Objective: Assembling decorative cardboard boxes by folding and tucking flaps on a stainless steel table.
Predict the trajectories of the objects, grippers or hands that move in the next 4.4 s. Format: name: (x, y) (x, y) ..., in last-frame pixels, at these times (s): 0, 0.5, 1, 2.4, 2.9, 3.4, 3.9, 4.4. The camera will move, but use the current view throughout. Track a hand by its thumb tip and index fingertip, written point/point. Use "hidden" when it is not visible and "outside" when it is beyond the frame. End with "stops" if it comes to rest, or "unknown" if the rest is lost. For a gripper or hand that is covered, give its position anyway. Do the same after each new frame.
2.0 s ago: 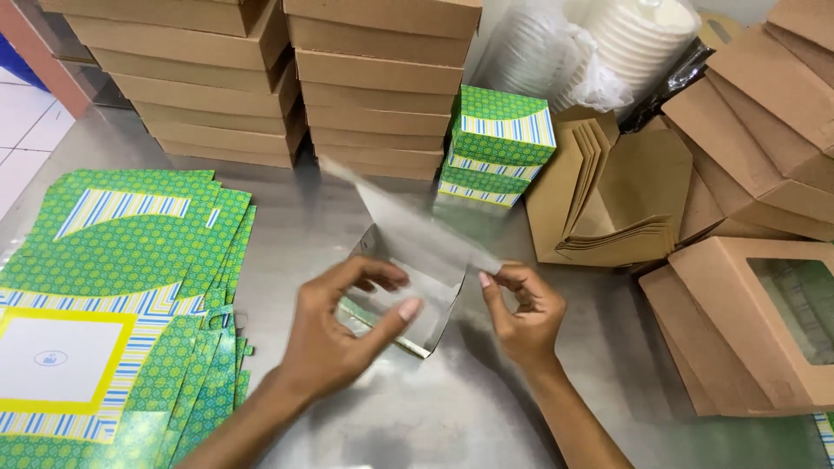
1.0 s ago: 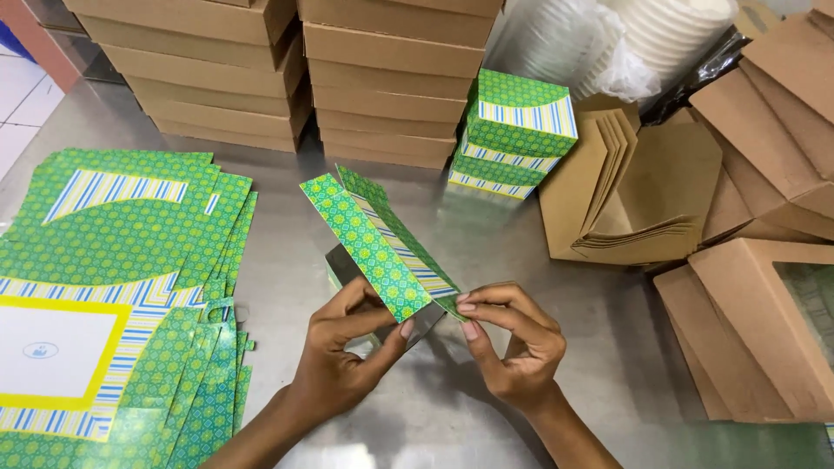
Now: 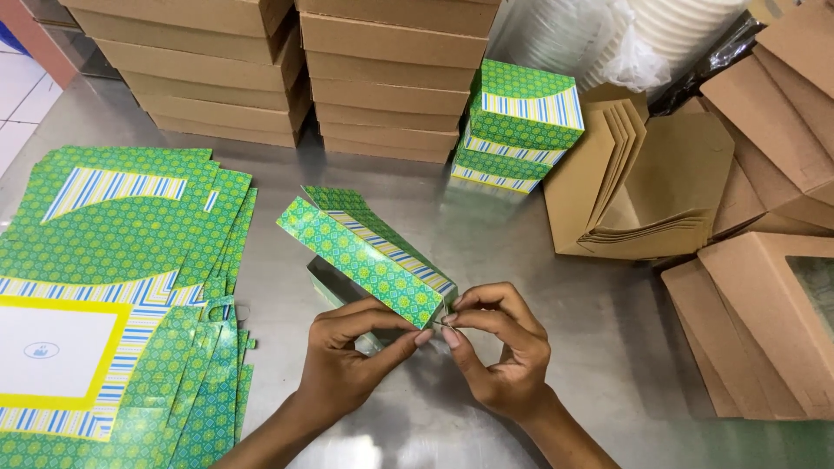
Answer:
green patterned cardboard box: (371, 271) (373, 273) (371, 273) (378, 268) (445, 293) (464, 292) (471, 277) (468, 283)
left hand: (427, 337)/(419, 331) (430, 341)/(421, 334) (428, 341)/(424, 330) (416, 330)/(398, 293) (357, 271)/(349, 244) (404, 328)/(399, 326) (425, 350)/(419, 339) (426, 353)/(421, 346)
right hand: (449, 332)/(450, 322) (447, 334)/(452, 325) (442, 331)/(443, 328) (444, 324)/(459, 314) (543, 261)/(555, 250) (466, 354)/(455, 341) (455, 332)/(458, 320) (451, 343)/(450, 330)

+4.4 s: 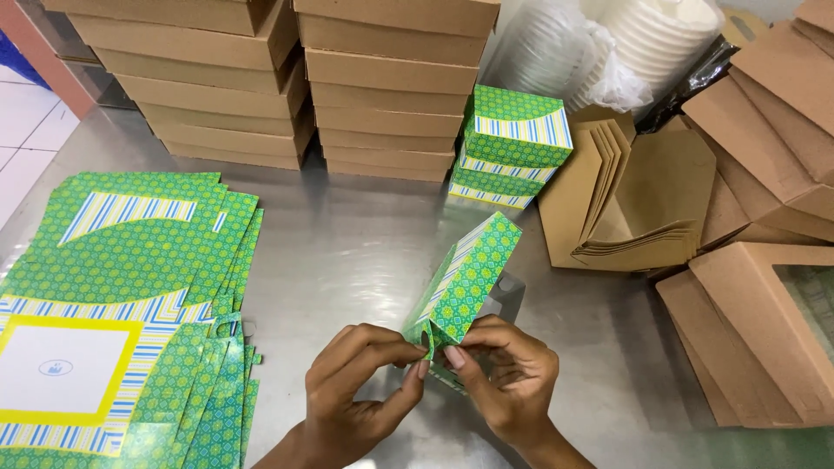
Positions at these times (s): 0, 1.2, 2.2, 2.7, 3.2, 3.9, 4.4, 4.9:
green patterned cardboard box: (465, 293) (466, 298) (405, 294) (408, 290) (396, 305) (397, 306) (396, 308) (406, 294)
left hand: (426, 361)/(422, 354) (422, 349)/(428, 342) (334, 267)/(330, 245) (331, 265)/(343, 236) (336, 277)/(359, 258) (341, 299)/(352, 279) (357, 320)/(366, 252) (378, 346)/(371, 248)
right hand: (451, 351)/(450, 339) (435, 364)/(434, 356) (482, 295)/(487, 254) (489, 287)/(486, 256) (475, 313)/(455, 282) (474, 331)/(445, 301) (423, 350)/(437, 267) (464, 301)/(470, 250)

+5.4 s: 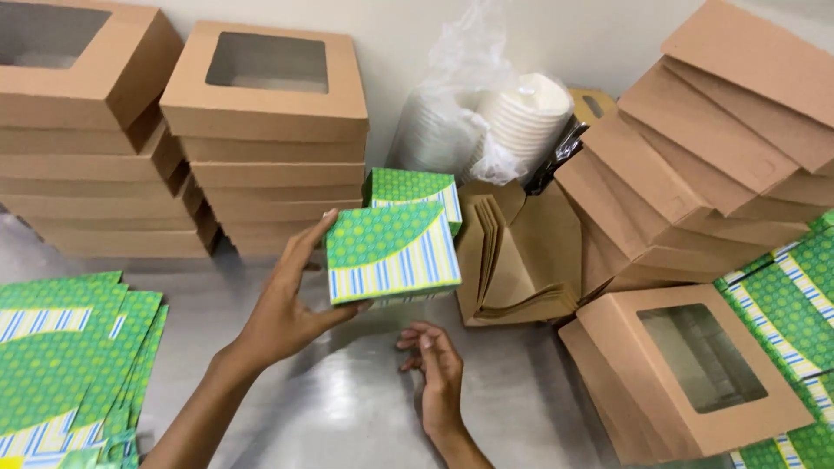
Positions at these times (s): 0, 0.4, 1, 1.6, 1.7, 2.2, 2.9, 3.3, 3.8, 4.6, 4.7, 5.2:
green patterned cardboard box: (391, 255) (419, 202) (434, 189) (429, 168) (425, 163) (432, 161) stops
flat green patterned box blank: (33, 397) (33, 397) (33, 397) (33, 397) (33, 397) (33, 397) (33, 397) (33, 397) outside outside outside (182, 345)
left hand: (363, 309)/(333, 213) (403, 244)/(368, 174) (408, 221)/(378, 181) (427, 204)/(433, 175) (422, 202)/(429, 171) (376, 310)/(375, 267) (293, 366)/(266, 335) (265, 362)/(256, 340) (233, 362)/(225, 345) (150, 374)/(152, 346) (136, 375)/(148, 346) (105, 346)/(178, 311)
right hand: (423, 338)/(409, 328) (418, 340)/(404, 336) (415, 338)/(401, 338) (414, 339)/(403, 337) (413, 339)/(402, 337) (412, 334)/(405, 331) outside outside outside (25, 444)/(50, 427) (11, 422)/(42, 406) (260, 316)/(295, 296)

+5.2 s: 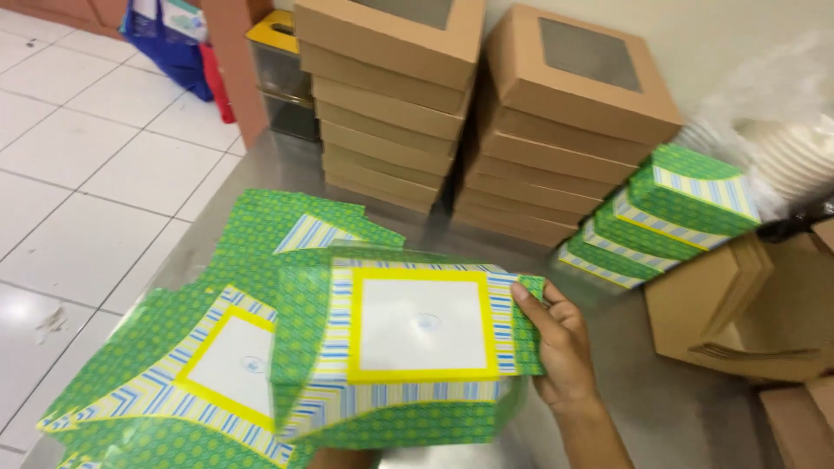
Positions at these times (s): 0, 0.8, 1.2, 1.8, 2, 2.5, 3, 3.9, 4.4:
flat green patterned box blank: (417, 293) (520, 404) (519, 451) (557, 385) (573, 373) (600, 362) (587, 330) (565, 435) (543, 446)
left hand: (349, 273)/(388, 259) (461, 325)/(455, 307) (476, 341)/(452, 333) (454, 359)/(457, 325) (451, 375)/(454, 352) (460, 349)/(445, 297) (433, 324)/(395, 331) (518, 432)/(532, 384) outside/(536, 380)
right hand: (513, 293)/(522, 281) (591, 418)/(584, 414) (601, 404)/(584, 360) (647, 370)/(644, 352) (668, 373)/(665, 356) (710, 383)/(717, 418) (681, 386)/(691, 401) (672, 361)/(658, 350) (723, 391)/(697, 369)

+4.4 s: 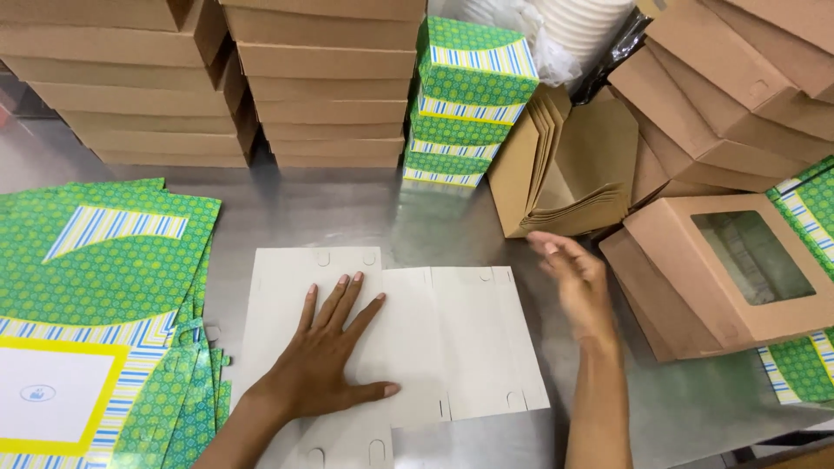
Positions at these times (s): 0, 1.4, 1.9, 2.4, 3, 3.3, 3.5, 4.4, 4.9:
flat green patterned box blank: (388, 352) (379, 325) (379, 322) (371, 317) stops
left hand: (399, 388)/(384, 294) (357, 324)/(313, 259) (388, 341)/(359, 272) (378, 338)/(345, 271) (377, 340)/(344, 272) (377, 342)/(343, 271) (378, 344)/(344, 271) (375, 346)/(347, 273) (379, 346)/(367, 280)
right hand: (542, 247)/(526, 236) (477, 334)/(490, 287) (474, 333)/(489, 288) (504, 322)/(522, 286) (504, 290)/(504, 273) (510, 265)/(498, 253) (510, 267)/(502, 244) (505, 255)/(500, 262) (510, 262)/(503, 269)

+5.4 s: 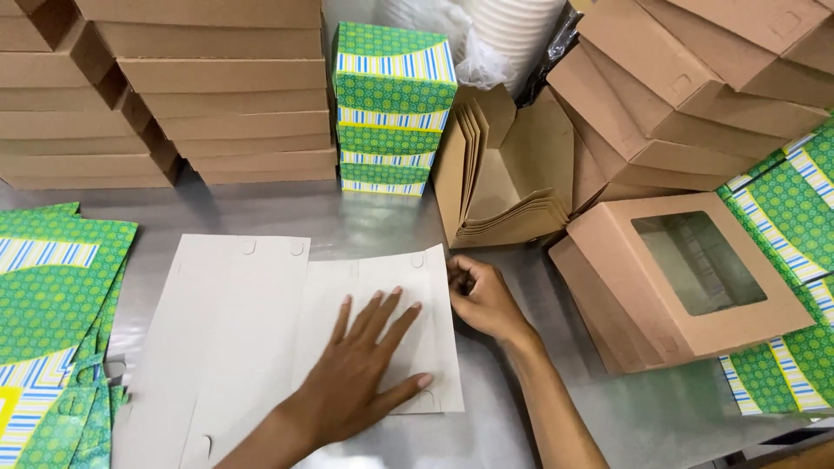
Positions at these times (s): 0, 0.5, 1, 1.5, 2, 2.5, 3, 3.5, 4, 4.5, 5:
left hand: (426, 379)/(416, 306) (429, 366)/(418, 302) (423, 372)/(416, 312) (423, 369)/(418, 315) (417, 362)/(418, 314) stops
right hand: (435, 284)/(441, 288) (422, 314)/(422, 298) (430, 286)/(431, 279) (427, 290)/(432, 274) (426, 327)/(428, 275) (427, 386)/(426, 262) (426, 373)/(427, 262) (428, 317)/(433, 258) (427, 284)/(433, 261) (428, 303)/(430, 262) (429, 341)/(430, 264)

